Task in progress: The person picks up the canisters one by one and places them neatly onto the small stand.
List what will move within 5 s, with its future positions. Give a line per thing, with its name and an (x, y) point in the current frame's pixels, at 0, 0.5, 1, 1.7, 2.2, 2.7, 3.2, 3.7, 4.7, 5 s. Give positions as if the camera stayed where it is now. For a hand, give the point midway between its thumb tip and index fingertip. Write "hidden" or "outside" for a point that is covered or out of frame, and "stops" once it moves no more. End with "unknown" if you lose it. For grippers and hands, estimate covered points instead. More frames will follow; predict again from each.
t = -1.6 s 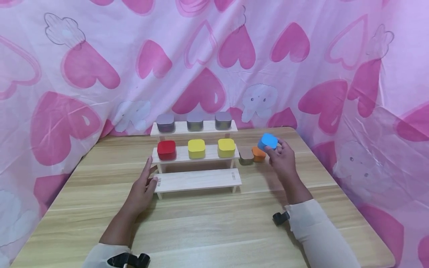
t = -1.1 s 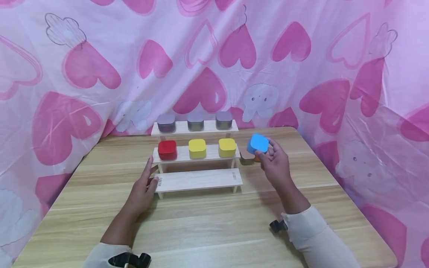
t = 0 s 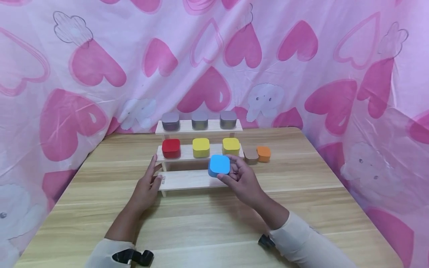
blue square tin canister: (219, 166) (197, 168) (178, 174) (172, 176) stops
right hand: (221, 166) (197, 168) (179, 178) (173, 178) (172, 179) (172, 177) (175, 179) (193, 188) (215, 172) (225, 160)

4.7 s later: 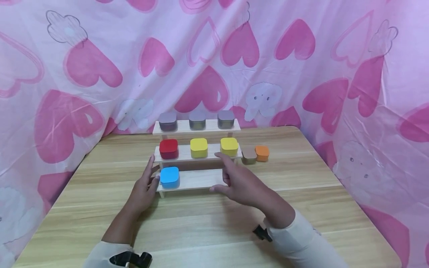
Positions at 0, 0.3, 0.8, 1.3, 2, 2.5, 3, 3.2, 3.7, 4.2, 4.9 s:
orange square tin canister: (262, 153) (262, 153) (262, 153) (262, 153) (262, 153) (262, 153) (261, 153) (261, 153) (263, 152) (266, 146) (264, 138)
right hand: (213, 172) (223, 160) (246, 139) (263, 139) (268, 151) (265, 151) (265, 152) (264, 152) (266, 151) (270, 147) (268, 138)

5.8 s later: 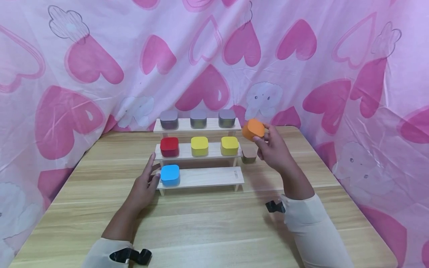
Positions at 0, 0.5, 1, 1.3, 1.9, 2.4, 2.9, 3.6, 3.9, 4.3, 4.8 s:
orange square tin canister: (253, 130) (238, 137) (217, 151) (208, 160) (202, 168) (201, 171) stops
right hand: (257, 130) (241, 137) (220, 152) (209, 160) (204, 168) (203, 171) (201, 173) (202, 172) (202, 172) (204, 173) (219, 175)

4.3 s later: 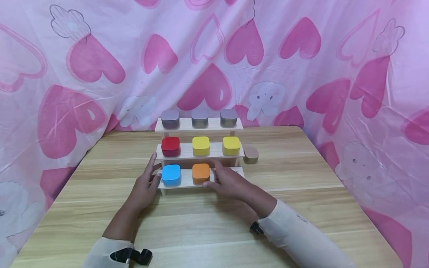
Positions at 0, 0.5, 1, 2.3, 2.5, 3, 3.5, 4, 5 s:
right hand: (206, 174) (220, 176) (241, 185) (256, 155) (256, 153) (255, 153) (253, 155) (252, 156) (258, 156)

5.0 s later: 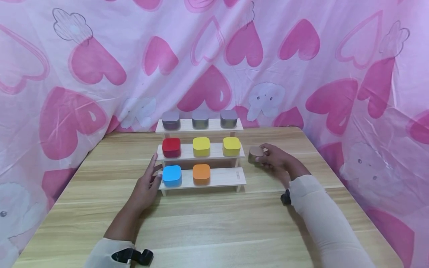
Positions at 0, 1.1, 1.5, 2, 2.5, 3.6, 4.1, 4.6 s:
gold square tin canister: (256, 155) (259, 158) (256, 162) (248, 166) (239, 169) (232, 172) stops
right hand: (258, 157) (262, 162) (260, 165) (251, 170) (242, 172) (233, 175) stops

